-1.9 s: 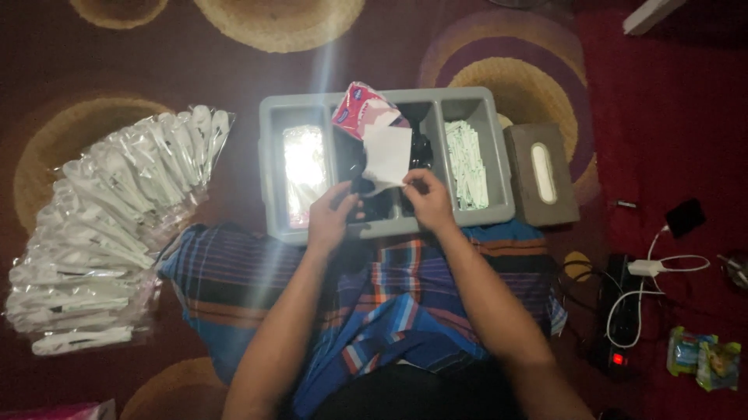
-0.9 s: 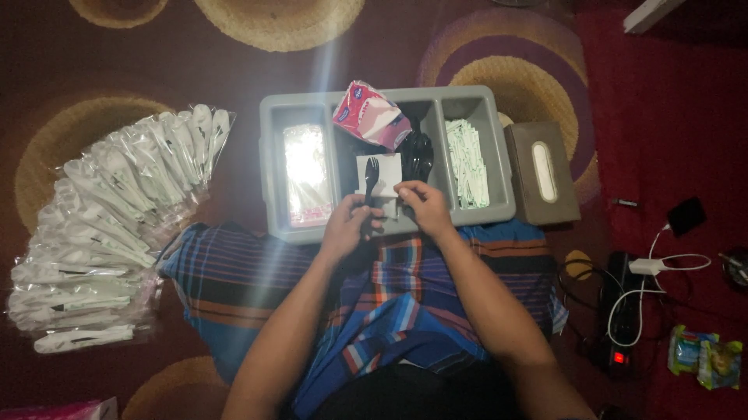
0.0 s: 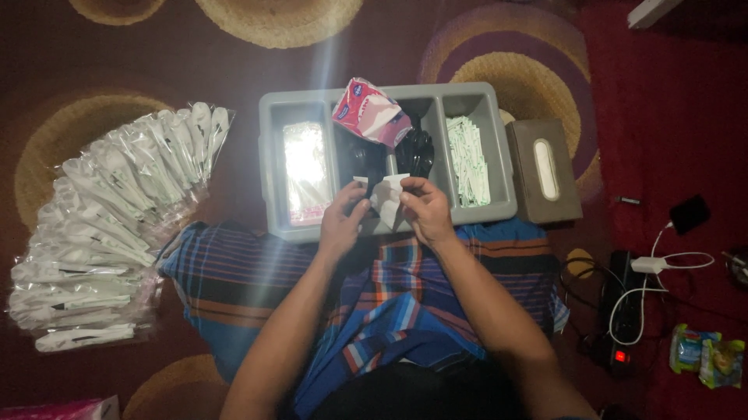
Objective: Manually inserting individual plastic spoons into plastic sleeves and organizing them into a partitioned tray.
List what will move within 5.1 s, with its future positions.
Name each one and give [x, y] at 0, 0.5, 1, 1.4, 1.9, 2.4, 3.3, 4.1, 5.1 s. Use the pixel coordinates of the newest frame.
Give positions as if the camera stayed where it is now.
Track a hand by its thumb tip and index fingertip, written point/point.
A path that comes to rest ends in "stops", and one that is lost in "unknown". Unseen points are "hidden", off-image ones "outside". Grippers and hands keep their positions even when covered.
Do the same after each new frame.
white paper napkin: [385, 198] [384, 203] [381, 212] [381, 218] [385, 211] [388, 203] [386, 206] [388, 200] [391, 199]
black plastic fork: [369, 194] [370, 194] [372, 194] [382, 193] [385, 193] [392, 197] [396, 203] stops
left hand: [369, 201]/[366, 192] [371, 203]/[370, 194] [369, 206]/[368, 198] [375, 211]/[375, 202] [375, 210]/[376, 201] [378, 214]/[383, 205] [372, 211]/[369, 193] [382, 218]/[364, 186] [381, 219]/[381, 211]
right hand: [399, 196]/[403, 184] [404, 198]/[403, 183] [401, 198]/[399, 181] [404, 204]/[388, 180] [404, 199]/[393, 183] [394, 193]/[396, 183] [403, 189]/[399, 179] [409, 186]/[407, 174] [408, 184]/[407, 174]

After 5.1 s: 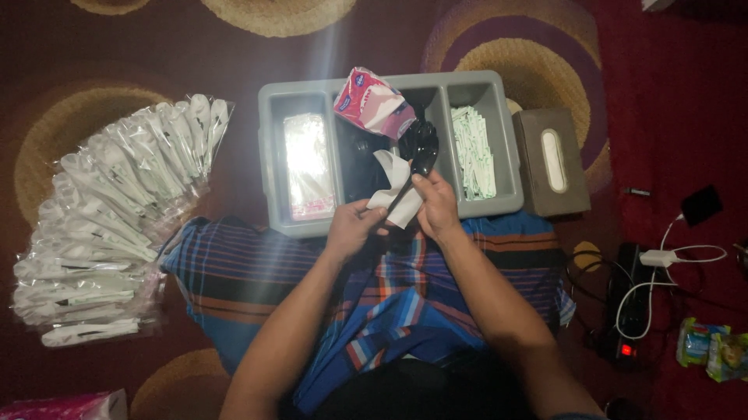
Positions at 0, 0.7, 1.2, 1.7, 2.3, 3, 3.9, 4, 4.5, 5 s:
white paper napkin: [395, 190] [395, 189] [395, 187] [395, 187] [408, 180] [415, 175] [398, 173] [395, 172] [372, 153] [357, 147]
black plastic fork: [403, 191] [403, 190] [404, 189] [403, 184] [408, 183] [408, 183] [390, 184] [389, 182] [366, 165] [352, 158]
left hand: [385, 211]/[385, 203] [390, 215]/[384, 204] [386, 213]/[379, 206] [385, 210]/[377, 202] [385, 211]/[378, 204] [385, 208]/[378, 200] [377, 204]/[371, 196] [375, 203]/[370, 195] [356, 190]/[347, 187] [344, 185]/[335, 181]
right hand: [413, 175]/[411, 164] [413, 176]/[412, 164] [416, 175]/[415, 165] [430, 172]/[425, 157] [454, 170]/[447, 142] [424, 187]/[427, 166] [410, 195]/[408, 182] [408, 196]/[404, 181] [425, 198]/[414, 198] [461, 168]/[465, 157]

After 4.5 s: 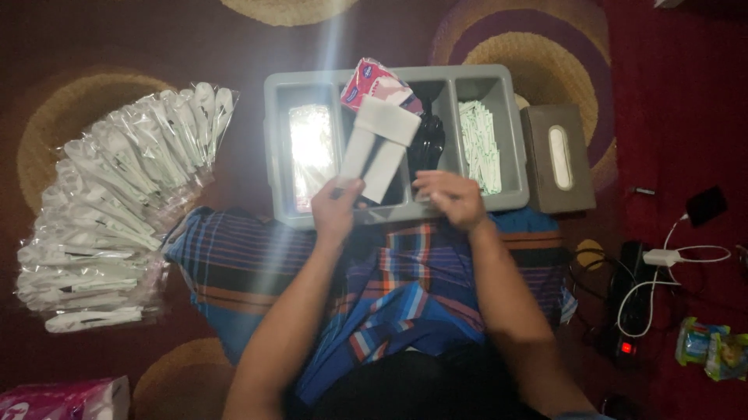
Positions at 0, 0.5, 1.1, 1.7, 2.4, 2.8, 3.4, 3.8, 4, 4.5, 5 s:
white paper napkin: [379, 146] [363, 139] [374, 145] [407, 166] [415, 170] [424, 168] [385, 189] [394, 185] stops
black plastic fork: [372, 157] [358, 150] [368, 157] [397, 178] [405, 182] [415, 186] [384, 209] stops
left hand: [361, 183]/[353, 179] [349, 177]/[340, 173] [359, 183]/[350, 180] [387, 200]/[378, 192] [394, 206]/[388, 200] [388, 192]/[384, 188] [375, 185]/[366, 174] [375, 191]/[376, 182] [379, 192]/[381, 181] [394, 202]/[391, 180] [375, 193]/[368, 174]
right hand: [431, 193]/[421, 192] [468, 162]/[472, 151] [448, 158]/[448, 148] [432, 154]/[430, 148] [421, 159]/[415, 163] [428, 159]/[428, 167] [381, 193]/[390, 200] [382, 192]/[393, 203] [384, 192]/[392, 202] [388, 191]/[396, 194] [386, 189]/[395, 192]

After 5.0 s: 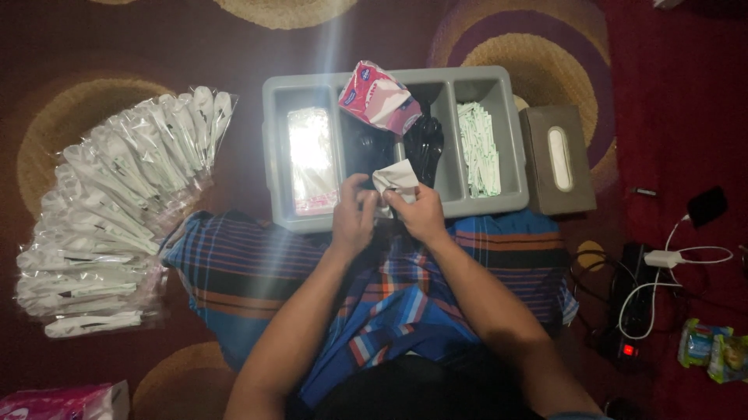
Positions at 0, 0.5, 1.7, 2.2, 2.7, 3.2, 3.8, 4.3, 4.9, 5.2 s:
white paper napkin: [394, 183] [384, 192] [384, 193] [386, 194] [389, 200] [382, 203] stops
left hand: [372, 196]/[365, 177] [378, 196]/[374, 188] [374, 193]/[372, 193] [375, 196]/[375, 193] [385, 205]/[384, 201] [380, 198]/[376, 197] [375, 194]/[369, 192] [381, 195]/[372, 188] stops
right hand: [384, 192]/[393, 195] [380, 205]/[385, 203] [403, 190]/[392, 181] [405, 187]/[394, 164] [393, 195]/[391, 179] [392, 196]/[395, 188] [379, 200]/[377, 193] [389, 193]/[387, 178] [383, 207]/[389, 169] [383, 209]/[388, 168]

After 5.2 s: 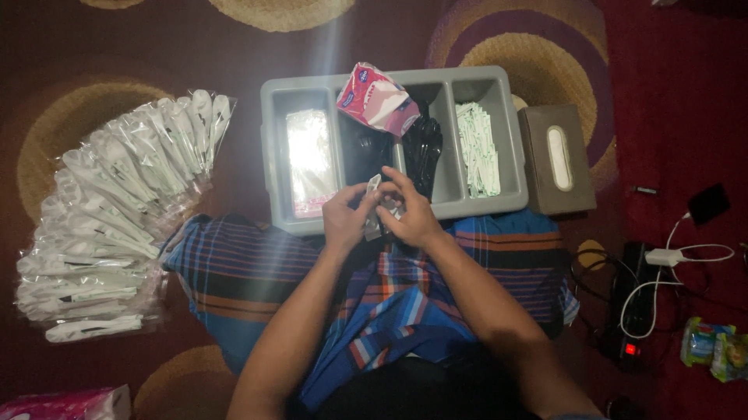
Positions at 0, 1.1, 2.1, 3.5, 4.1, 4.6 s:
white paper napkin: [376, 202] [377, 200] [379, 200] [358, 197] stops
black plastic fork: [381, 219] [380, 218] [376, 219] [356, 204] stops
left hand: [380, 194]/[372, 187] [375, 192]/[377, 192] [377, 194]/[379, 191] [340, 171]/[327, 172] [335, 173]/[330, 170] [335, 171]/[332, 169]
right hand: [382, 210]/[386, 168] [384, 202]/[387, 191] [379, 207]/[386, 194] [381, 213]/[379, 197] [379, 213]/[379, 212] [379, 214]/[377, 205]

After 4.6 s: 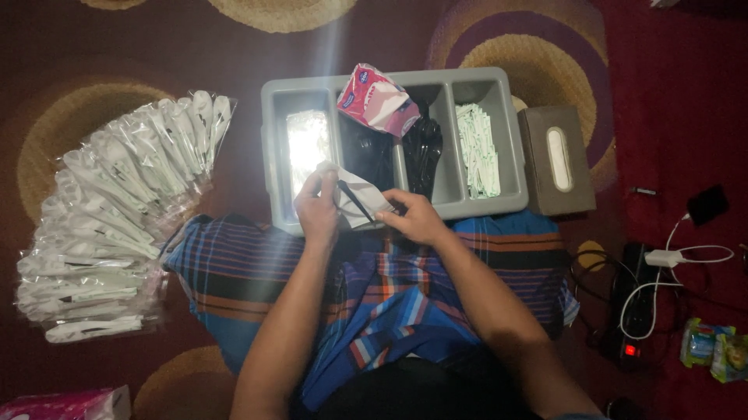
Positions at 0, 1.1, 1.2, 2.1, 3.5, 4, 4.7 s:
white paper napkin: [356, 197] [352, 198] [352, 198] [349, 195] [356, 199] [360, 199] [398, 168]
black plastic fork: [355, 199] [351, 199] [352, 199] [349, 197] [358, 206] [360, 205] [397, 175]
left hand: [336, 172]/[333, 170] [335, 172]/[333, 167] [335, 172]/[333, 167] [339, 174]/[336, 169] [351, 180]/[349, 174] [354, 180]/[355, 176] [382, 201]/[379, 191]
right hand: [379, 216]/[378, 206] [371, 218]/[374, 220] [370, 218]/[374, 221] [368, 222]/[375, 221] [365, 236]/[358, 187] [366, 239]/[363, 185] [385, 205]/[413, 152]

